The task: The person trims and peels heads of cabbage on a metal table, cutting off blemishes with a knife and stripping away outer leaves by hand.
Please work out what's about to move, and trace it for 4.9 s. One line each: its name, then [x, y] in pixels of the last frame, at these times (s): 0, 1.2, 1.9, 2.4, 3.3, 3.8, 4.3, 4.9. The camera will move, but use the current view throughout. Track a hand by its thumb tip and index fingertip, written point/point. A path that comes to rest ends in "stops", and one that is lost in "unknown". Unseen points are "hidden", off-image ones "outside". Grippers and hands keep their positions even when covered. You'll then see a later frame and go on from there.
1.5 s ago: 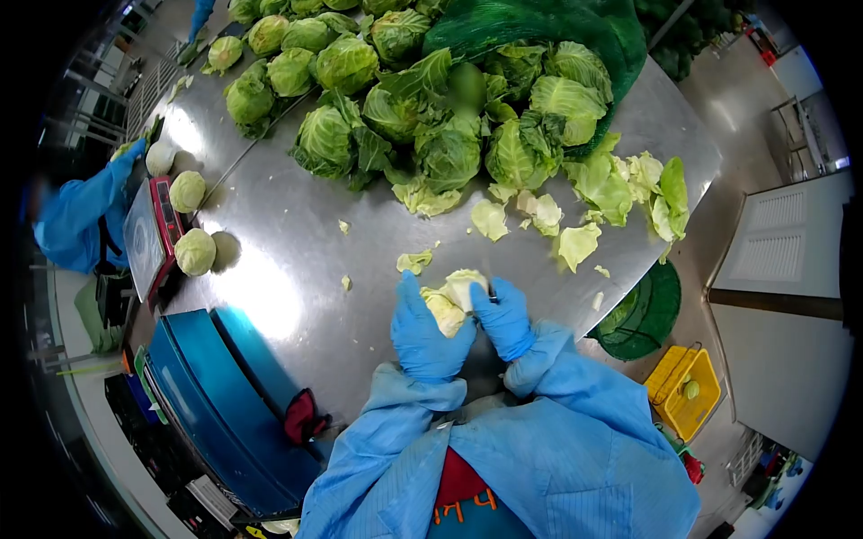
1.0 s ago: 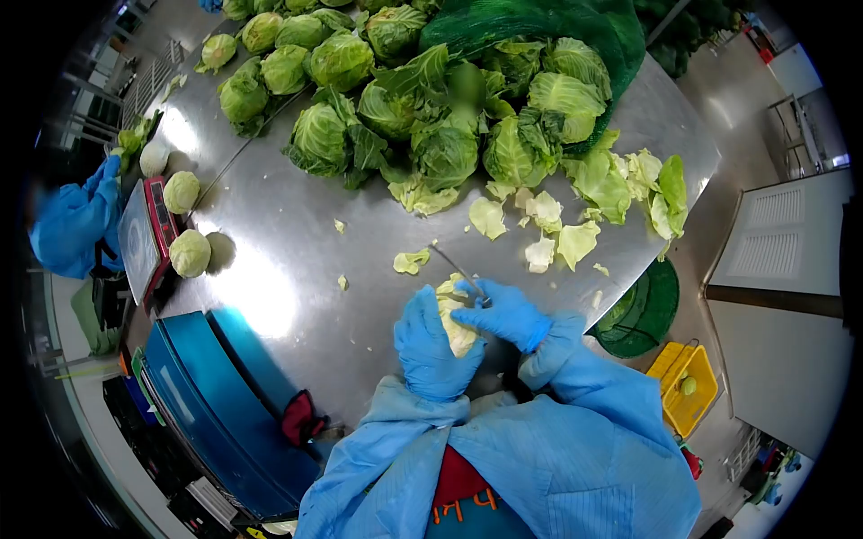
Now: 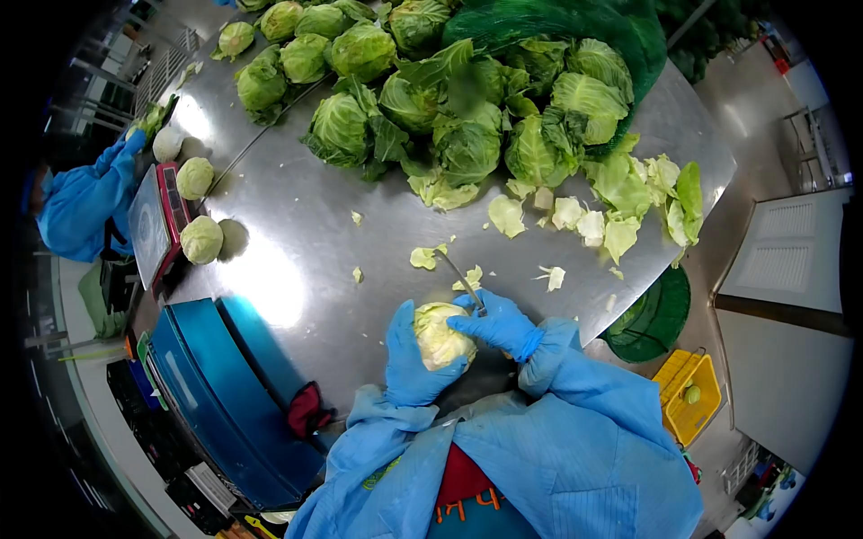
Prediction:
pale peeled cabbage head: [442, 336] [440, 338] [425, 348] [418, 336] [439, 323] [441, 321] [436, 310] [444, 320]
curved knife: [467, 286] [465, 300] [518, 245] hidden hidden [475, 298] [495, 289] [468, 303]
large pale green cabbage leaf: hidden hidden [476, 277] [532, 241] stops
left hand: [462, 359]/[407, 307] [444, 350]/[416, 301] [422, 355]/[404, 316] [407, 336]/[403, 309] [460, 356]/[432, 300] [459, 355]/[464, 312] [441, 341]/[418, 280] [454, 337]/[434, 290]
right hand: [454, 321]/[459, 301] [455, 318]/[450, 294] [495, 264]/[496, 266] [454, 341]/[439, 303] [467, 341]/[469, 312] [464, 326]/[469, 311] [488, 318]/[484, 305] [467, 333]/[457, 292]

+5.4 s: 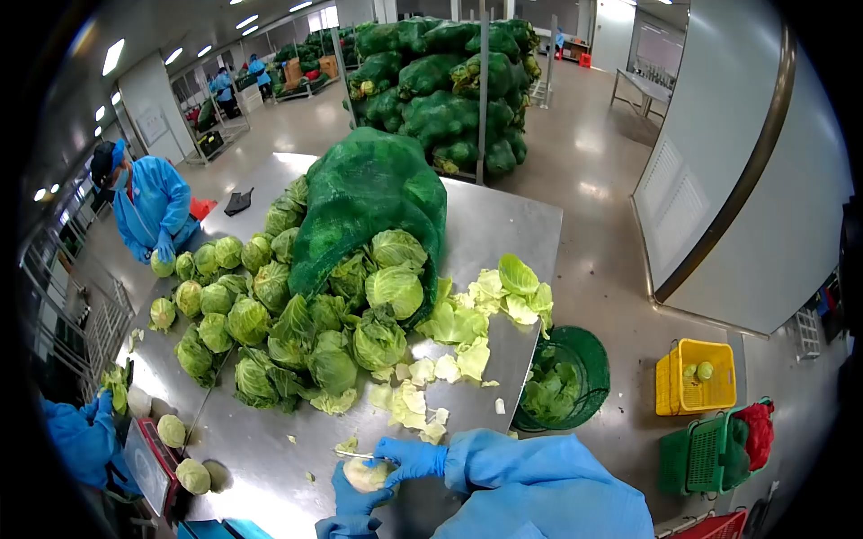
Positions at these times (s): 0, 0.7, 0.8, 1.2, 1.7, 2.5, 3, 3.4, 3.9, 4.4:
curved knife: [365, 455] [366, 458] [368, 457] [388, 458] [405, 433] [378, 453] [379, 464] [399, 421] [353, 470] [363, 457]
left hand: [394, 492]/[361, 466] [393, 491]/[361, 458] [392, 491]/[358, 459] [392, 489]/[358, 460] [379, 486]/[350, 463] [369, 492]/[360, 464] stops
right hand: [385, 485]/[369, 463] [389, 485]/[380, 462] [390, 485]/[382, 463] [391, 469]/[389, 463] [404, 442]/[395, 429] [377, 476]/[369, 461] [388, 470]/[370, 458] [388, 436]/[382, 417] [368, 468]/[354, 461] [367, 473]/[346, 457]

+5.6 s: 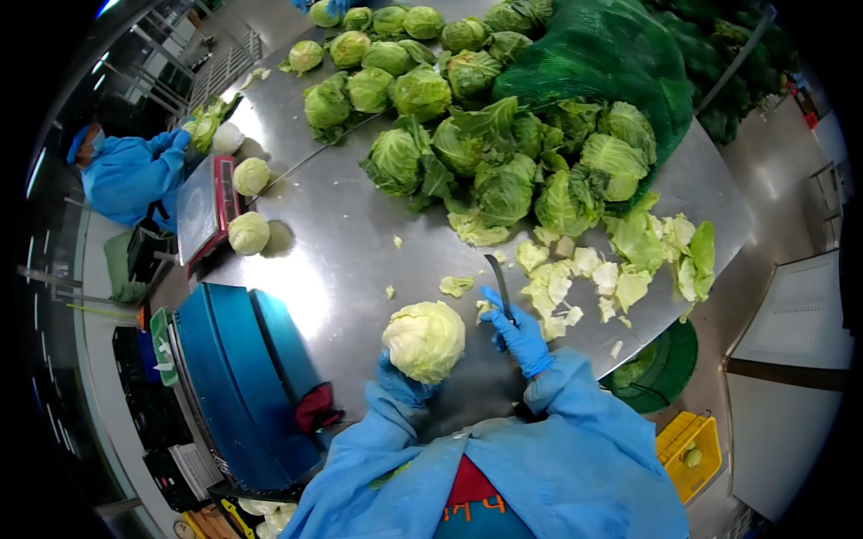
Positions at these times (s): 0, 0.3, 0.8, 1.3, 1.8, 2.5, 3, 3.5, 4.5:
pale peeled cabbage head: [425, 341] [435, 340] [456, 333] [457, 326] [391, 342] [481, 339] [488, 322] [469, 337] [418, 332]
curved knife: [503, 291] [493, 289] [500, 308] [556, 299] [467, 299] [562, 332] [510, 330] [524, 287] [535, 323]
large pale green cabbage leaf: [547, 286] [547, 286] [547, 286] [593, 299] [614, 307] stops
left hand: [388, 345]/[421, 311] [414, 373]/[432, 311] [442, 367]/[420, 328] [462, 346]/[431, 305] [368, 357]/[382, 321] [491, 369]/[471, 308] [507, 342]/[473, 293] [478, 366]/[452, 306] [387, 334]/[407, 315]
right hand: [493, 317]/[488, 300] [479, 309]/[470, 299] [483, 332]/[482, 318] [559, 312]/[558, 293] [459, 331]/[458, 304] [563, 340]/[565, 321] [516, 345]/[525, 348] [529, 304]/[527, 317] [521, 340]/[510, 337]

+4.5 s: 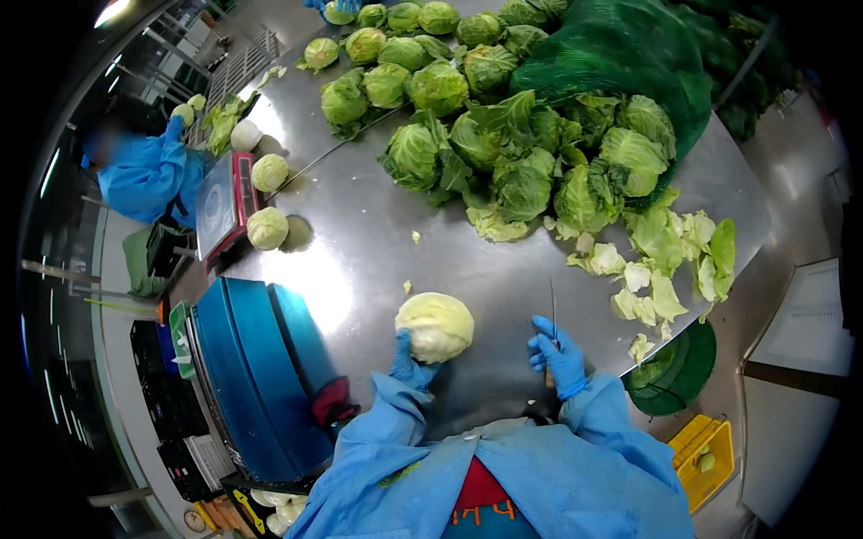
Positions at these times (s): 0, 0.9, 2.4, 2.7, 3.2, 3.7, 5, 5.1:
pale peeled cabbage head: [434, 327] [492, 326] [486, 334] [484, 337] [479, 342] [471, 352] stops
curved knife: [553, 321] [504, 327] [483, 313] [480, 307] [564, 289] [497, 321] [490, 338] [489, 326]
pale cabbage leaf piece: hidden hidden hidden hidden [549, 288] [598, 280] stops
left hand: [403, 329]/[424, 311] [512, 348]/[473, 304] [507, 344]/[479, 312] [509, 328]/[476, 291] [502, 358]/[465, 296] [490, 373]/[457, 313] [486, 385]/[446, 309] [492, 381]/[446, 308]
right hand: [539, 337]/[528, 334] [513, 337]/[522, 350] [495, 339]/[490, 304] [490, 325]/[491, 302] [548, 291]/[554, 292] [479, 341]/[485, 326] [475, 353]/[484, 341] [481, 348]/[488, 338]

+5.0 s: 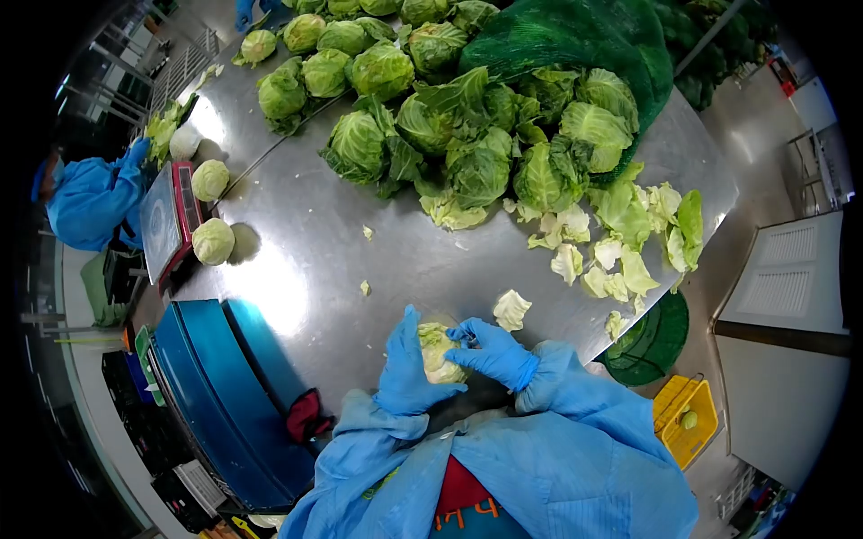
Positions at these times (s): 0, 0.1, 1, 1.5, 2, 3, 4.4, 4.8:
pale peeled cabbage head: [440, 354] [441, 353] [434, 356] [435, 360] [437, 351] [411, 349] [417, 346] [424, 343]
curved knife: [460, 336] [458, 323] [435, 308] [420, 311] [458, 307] [487, 262] [484, 311] [451, 313]
left hand: [463, 385]/[409, 312] [468, 380]/[409, 310] [450, 376]/[401, 329] [453, 377]/[404, 337] [457, 373]/[404, 327] [414, 366]/[393, 323] [370, 345]/[410, 313] [382, 329]/[417, 316]
right hand: [447, 354]/[454, 338] [453, 348]/[458, 335] [436, 333]/[427, 314] [431, 348]/[433, 316] [446, 321]/[451, 313] [464, 271]/[468, 245] [469, 326]/[463, 291] [456, 356]/[454, 322]

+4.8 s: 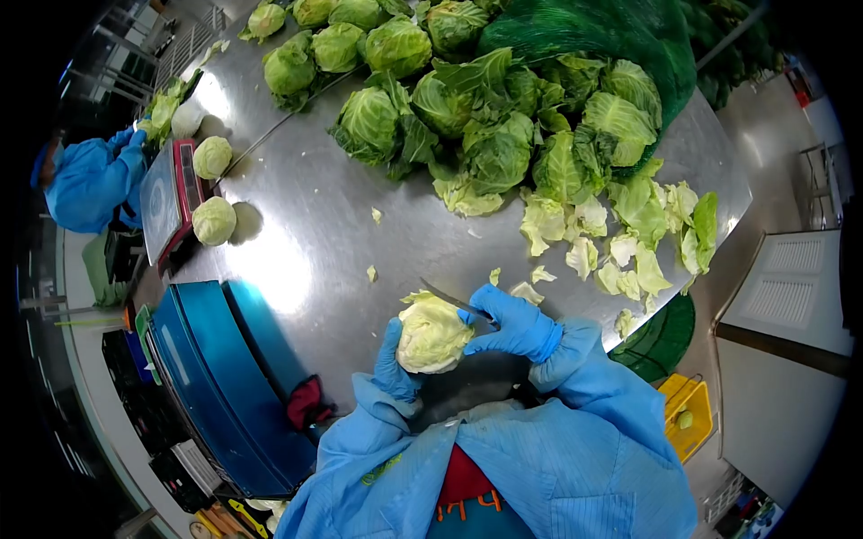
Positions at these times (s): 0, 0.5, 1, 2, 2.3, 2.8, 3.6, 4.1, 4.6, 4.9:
pale peeled cabbage head: [433, 336] [438, 328] [437, 327] [431, 314] [433, 313] [431, 307] stops
curved knife: [462, 305] [483, 296] [481, 341] [469, 328] [532, 277] [459, 337] [455, 314] [467, 283] [450, 305] [483, 257]
left hand: [389, 319]/[427, 306] [405, 315]/[428, 305] [415, 314]/[433, 305] [437, 329]/[420, 294] [437, 331]/[426, 292] [450, 331]/[436, 287] [456, 327]/[448, 283] [439, 329]/[435, 282] stops
right hand: [467, 351]/[466, 315] [478, 338]/[466, 305] [478, 344]/[471, 329] [482, 318]/[467, 291] [508, 281]/[516, 234] [471, 313]/[444, 291] [466, 304]/[445, 287] [454, 306]/[444, 271] [457, 299]/[444, 283] [457, 280]/[456, 260]

